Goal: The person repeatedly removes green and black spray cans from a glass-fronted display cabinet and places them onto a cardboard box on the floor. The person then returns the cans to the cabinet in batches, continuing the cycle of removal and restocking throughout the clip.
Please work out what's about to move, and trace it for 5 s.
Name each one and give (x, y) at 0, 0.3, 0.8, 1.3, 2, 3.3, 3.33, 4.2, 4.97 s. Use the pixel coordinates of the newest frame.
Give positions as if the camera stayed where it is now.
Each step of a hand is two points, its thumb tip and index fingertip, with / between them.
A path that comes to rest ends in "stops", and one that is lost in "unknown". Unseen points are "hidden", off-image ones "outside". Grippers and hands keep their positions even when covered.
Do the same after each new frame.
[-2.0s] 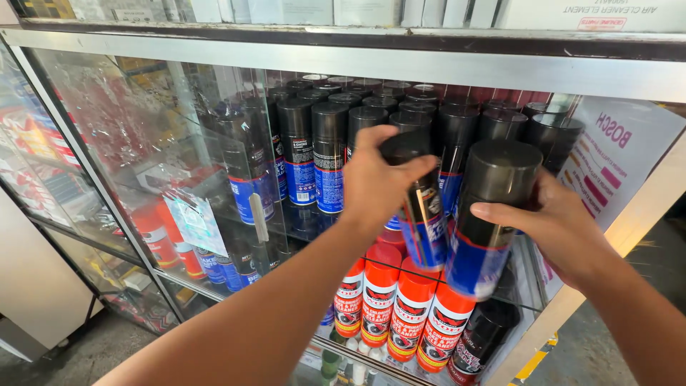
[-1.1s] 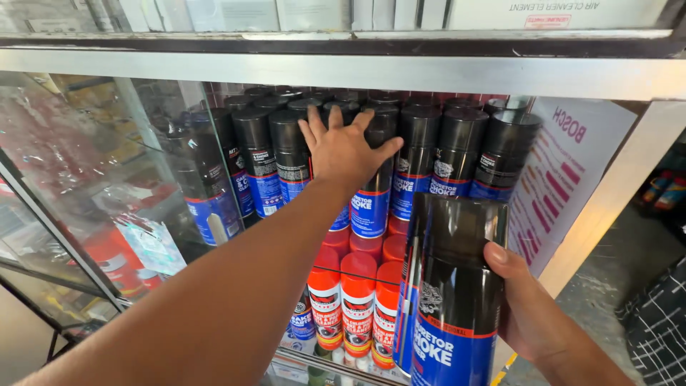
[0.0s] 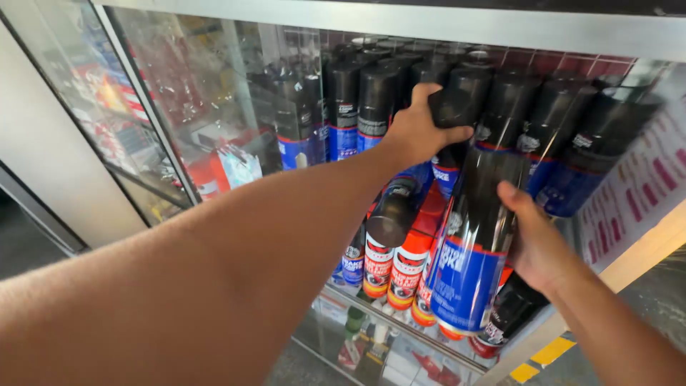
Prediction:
black and blue spray can: (475, 244) (485, 246) (491, 259) (482, 273) (352, 327) outside outside outside outside
black and blue spray can: hidden hidden hidden hidden (287, 292) outside outside outside outside
black and blue spray can: (448, 123) (438, 168) (442, 202) (427, 217) (214, 384) outside outside outside outside
black and blue spray can: (398, 206) (395, 198) (391, 185) (384, 192) (146, 365) hidden hidden outside outside
left hand: (468, 134)/(428, 83) (457, 190)/(421, 138) (441, 247)/(402, 201) (418, 257)/(395, 209) outside/(190, 352) outside outside outside outside
right hand: (504, 184)/(479, 184) (513, 190)/(489, 188) (518, 203)/(495, 201) (503, 216)/(480, 215) (353, 292)/(331, 267) outside outside outside outside

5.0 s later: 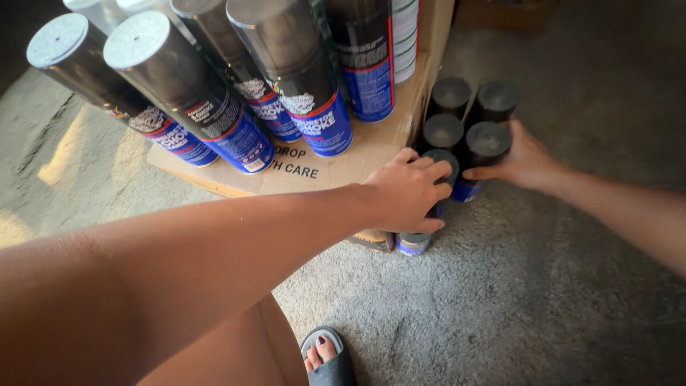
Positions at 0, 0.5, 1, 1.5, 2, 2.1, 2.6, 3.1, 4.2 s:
black and blue spray can: (493, 105) (422, 68) stops
black and blue spray can: (416, 234) (425, 268) stops
black and blue spray can: (437, 172) hidden hidden hidden hidden hidden hidden hidden (375, 175)
left hand: (439, 228)/(440, 192) (484, 227)/(480, 206) unknown
right hand: (470, 178)/(496, 125) (478, 235)/(514, 186) unknown

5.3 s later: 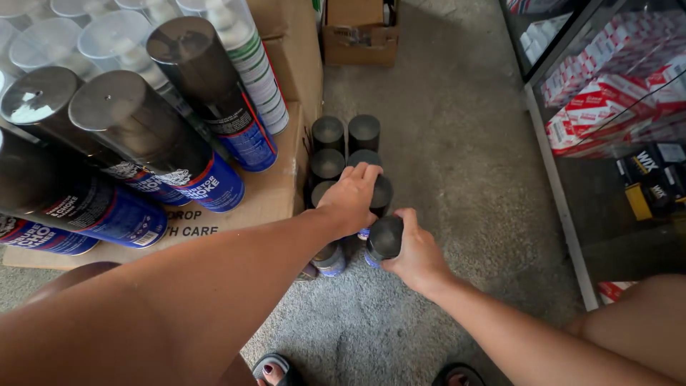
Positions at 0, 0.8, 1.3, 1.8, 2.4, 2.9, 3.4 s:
black and blue spray can: (383, 240) (376, 240) (366, 265) hidden hidden hidden hidden
left hand: (373, 221)/(379, 173) (366, 216)/(384, 196) (416, 231)/(435, 208) unknown
right hand: (381, 264)/(397, 218) (366, 260)/(398, 218) (406, 252)/(427, 207) outside unknown

